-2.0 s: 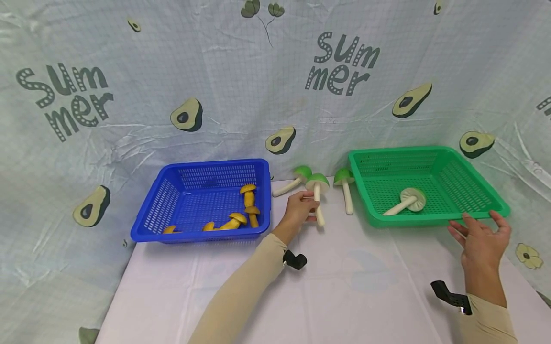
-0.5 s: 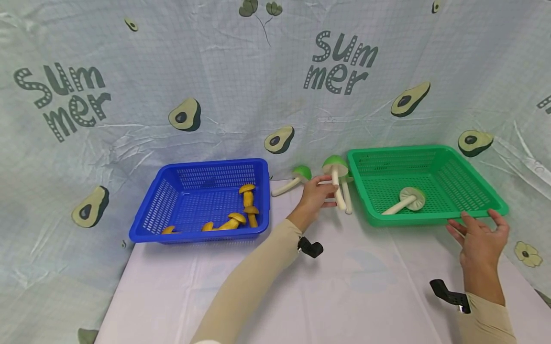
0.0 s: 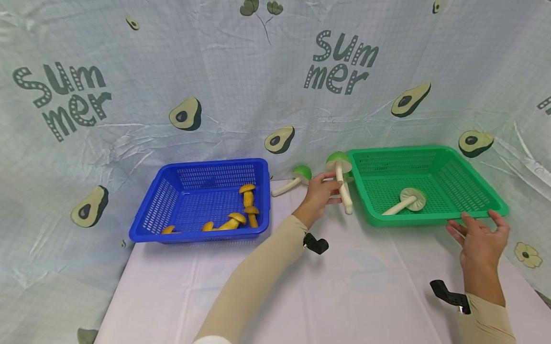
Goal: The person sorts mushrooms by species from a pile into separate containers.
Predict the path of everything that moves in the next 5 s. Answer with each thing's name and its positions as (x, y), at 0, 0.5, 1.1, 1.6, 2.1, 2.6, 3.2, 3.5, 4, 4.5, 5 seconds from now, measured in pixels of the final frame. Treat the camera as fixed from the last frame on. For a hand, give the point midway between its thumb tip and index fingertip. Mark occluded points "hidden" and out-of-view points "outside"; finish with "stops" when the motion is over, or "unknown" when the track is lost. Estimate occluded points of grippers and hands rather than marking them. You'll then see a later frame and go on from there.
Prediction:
green-capped mushroom with white stem: (340, 175) (346, 171) (351, 171) (356, 171) (359, 172) (361, 173) (387, 187) stops
left hand: (338, 178) (345, 174) (349, 172) (355, 173) (357, 175) (359, 176) (358, 176) (352, 176) (342, 175) (335, 181) (334, 187)

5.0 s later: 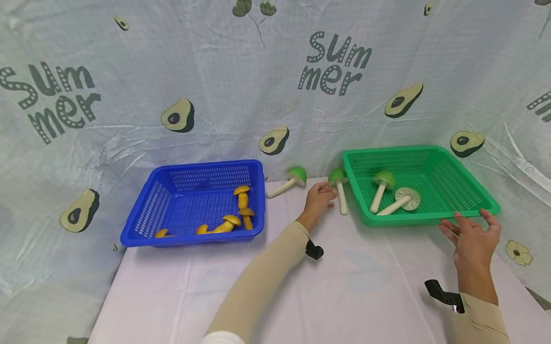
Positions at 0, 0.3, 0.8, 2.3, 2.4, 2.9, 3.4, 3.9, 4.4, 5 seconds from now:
green-capped mushroom with white stem: (339, 187) (339, 187) (340, 188) (336, 188) (334, 188) (324, 186) (321, 181) (327, 175) (336, 170) (344, 168)
left hand: (329, 188) (332, 190) (335, 191) (337, 195) (336, 194) (325, 192) (321, 187) (327, 183) (334, 178) (343, 175)

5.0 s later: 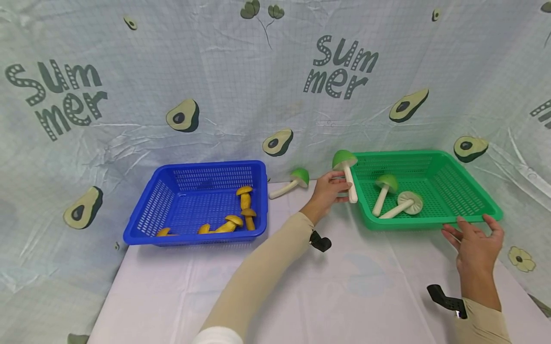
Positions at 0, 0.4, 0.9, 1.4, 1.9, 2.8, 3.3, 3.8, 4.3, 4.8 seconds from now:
green-capped mushroom with white stem: (348, 171) (351, 171) (354, 170) (362, 171) (365, 188) stops
green-capped mushroom with white stem: (292, 184) (292, 184) (292, 184) (292, 184) (292, 184) (292, 184) (293, 183) (304, 193) (311, 198) (314, 200)
left hand: (347, 178) (350, 179) (353, 177) (352, 177) (335, 178) (292, 183) (280, 185) (291, 193) (302, 201) (308, 205)

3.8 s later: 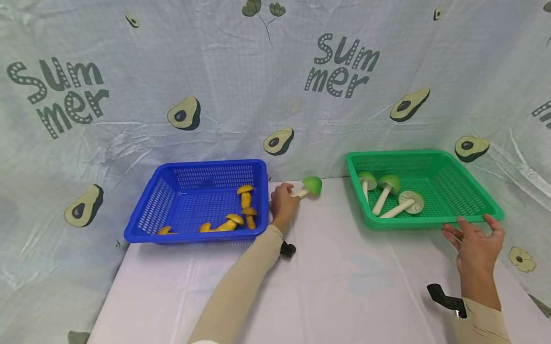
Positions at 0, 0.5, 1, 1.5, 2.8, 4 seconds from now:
green-capped mushroom with white stem: (305, 192) (312, 197) (315, 200) (316, 196) (340, 179) (358, 176)
left hand: (292, 193) (303, 200) (309, 204) (313, 200) (339, 182) (356, 178)

